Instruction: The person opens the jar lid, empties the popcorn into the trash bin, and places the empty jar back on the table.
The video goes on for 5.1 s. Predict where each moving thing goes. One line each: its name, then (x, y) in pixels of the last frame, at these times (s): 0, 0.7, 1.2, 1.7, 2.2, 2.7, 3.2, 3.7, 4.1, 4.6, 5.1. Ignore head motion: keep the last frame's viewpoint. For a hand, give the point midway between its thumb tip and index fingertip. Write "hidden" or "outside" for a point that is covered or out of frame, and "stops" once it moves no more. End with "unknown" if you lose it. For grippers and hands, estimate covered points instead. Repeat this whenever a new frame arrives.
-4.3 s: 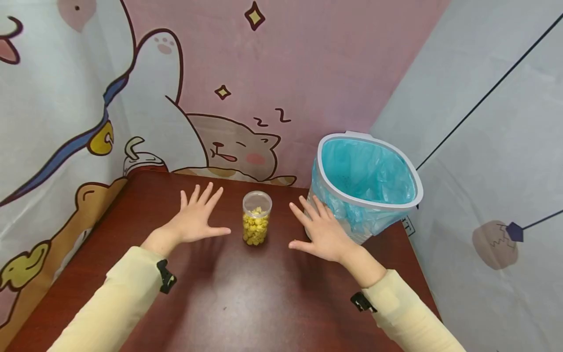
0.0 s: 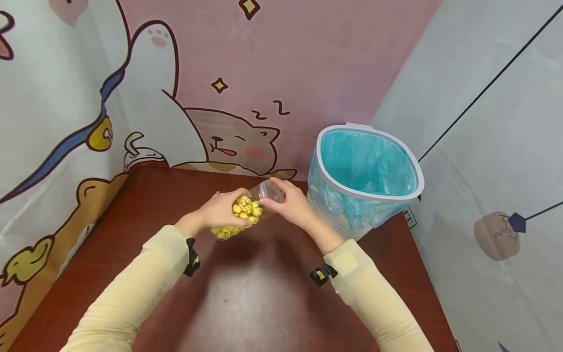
clear plastic jar: (245, 211) (245, 215) (243, 215) (244, 215) (244, 214) (244, 214) (243, 214) (230, 201) (226, 194) stops
clear round jar lid: (273, 193) (272, 198) (272, 200) (273, 202) (273, 199) (273, 199) (274, 203) (279, 203) (279, 213) (276, 228) (278, 240)
left hand: (257, 211) (259, 215) (256, 214) (256, 214) (256, 213) (256, 212) (254, 214) (240, 201) (236, 194) stops
right hand: (271, 189) (268, 197) (270, 196) (269, 201) (273, 199) (272, 199) (274, 203) (280, 204) (281, 214) (279, 229) (283, 241)

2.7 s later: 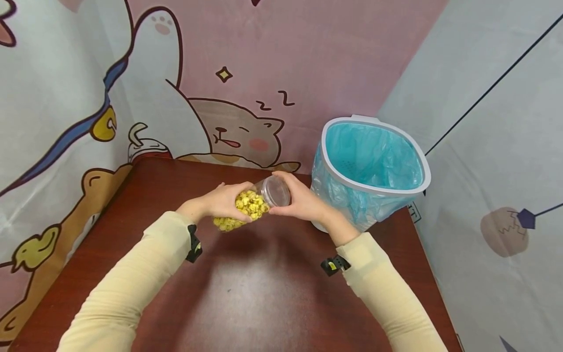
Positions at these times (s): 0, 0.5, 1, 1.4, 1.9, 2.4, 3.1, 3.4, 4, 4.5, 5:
clear plastic jar: (248, 206) (247, 206) (234, 194) (230, 187) stops
clear round jar lid: (277, 192) (278, 196) (284, 196) (283, 206) (280, 221) (282, 233) (284, 234) stops
left hand: (260, 205) (258, 207) (244, 194) (240, 186) stops
right hand: (277, 192) (279, 196) (285, 197) (285, 207) (282, 222) (286, 234) (287, 235) (287, 228) (284, 209) (292, 192) (334, 165)

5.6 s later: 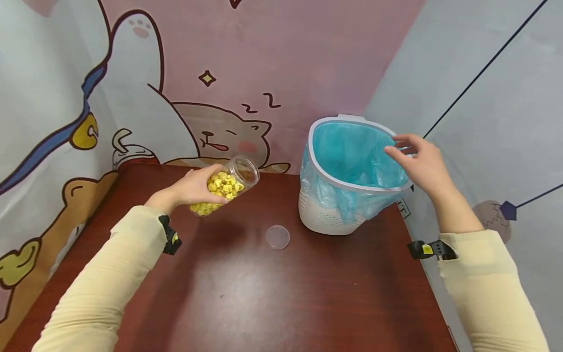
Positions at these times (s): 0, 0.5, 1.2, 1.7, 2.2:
clear plastic jar: (224, 186) (227, 185) (231, 183) (239, 172) (253, 156)
left hand: (234, 185) (236, 184) (239, 182) (249, 172) (264, 155)
right hand: (396, 143) (424, 150) (419, 158) stops

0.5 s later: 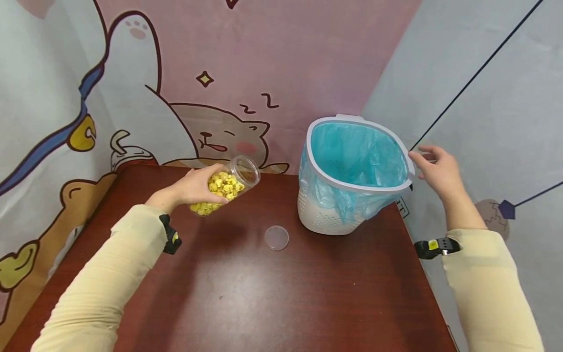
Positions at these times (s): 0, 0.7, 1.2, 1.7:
clear plastic jar: (225, 186) (229, 184) (237, 173) (251, 156)
left hand: (234, 184) (237, 183) (247, 172) (262, 156)

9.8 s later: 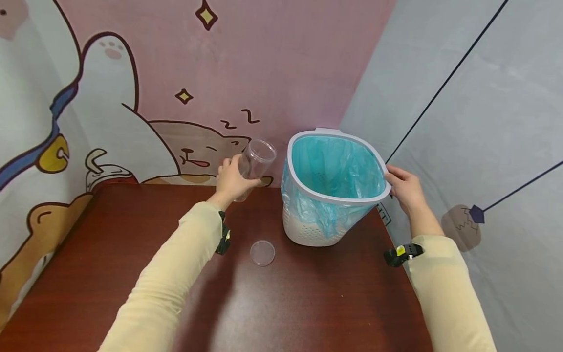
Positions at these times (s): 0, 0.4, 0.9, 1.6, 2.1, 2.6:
clear plastic jar: (252, 167) (251, 178) (254, 191) (253, 202) (250, 204) (247, 205)
left hand: (257, 168) (256, 177) (260, 190) (258, 202) (254, 204) (249, 207)

